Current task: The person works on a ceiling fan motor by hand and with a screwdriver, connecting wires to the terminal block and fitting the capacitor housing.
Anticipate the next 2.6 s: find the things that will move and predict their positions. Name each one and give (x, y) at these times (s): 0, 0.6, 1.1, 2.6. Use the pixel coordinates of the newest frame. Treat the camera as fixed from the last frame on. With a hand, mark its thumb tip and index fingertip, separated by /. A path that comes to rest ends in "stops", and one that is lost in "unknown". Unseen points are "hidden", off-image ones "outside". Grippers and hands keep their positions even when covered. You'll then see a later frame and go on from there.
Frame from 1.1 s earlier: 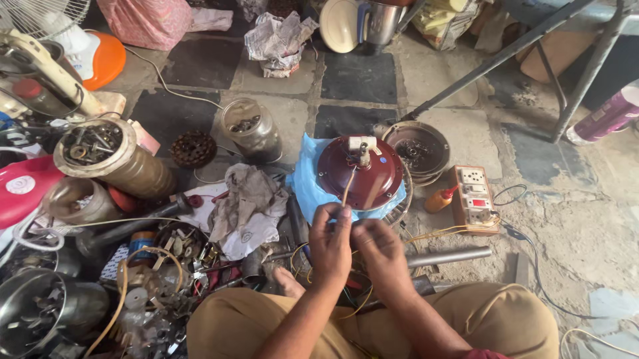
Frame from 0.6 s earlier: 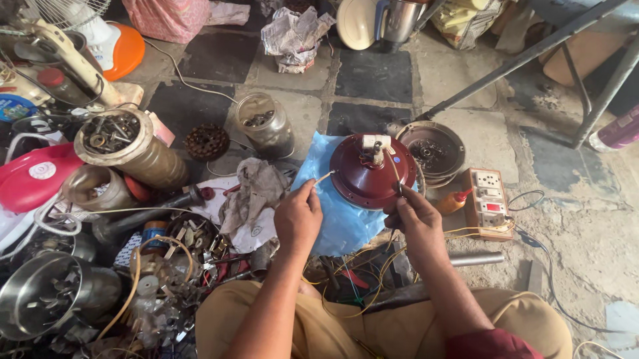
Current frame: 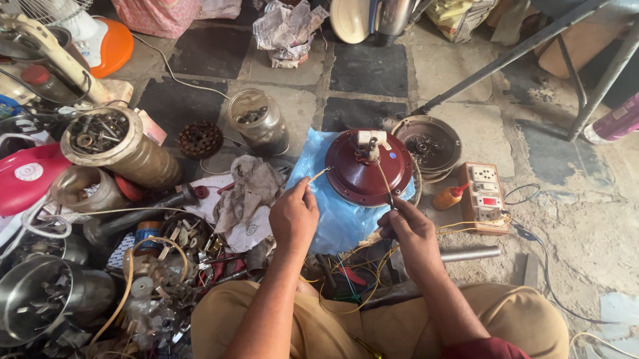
cream test probe with yellow wire: (316, 177) (316, 177) (318, 177) (267, 167)
black-handled test probe with yellow wire: (387, 189) (383, 189) (386, 179) (282, 176)
left hand: (308, 188)/(306, 178) (308, 188)/(307, 178) (309, 189)/(308, 179) (280, 184)/(278, 182)
right hand: (394, 212)/(390, 198) (387, 211)/(382, 196) (391, 200)/(387, 187) (354, 291)/(350, 285)

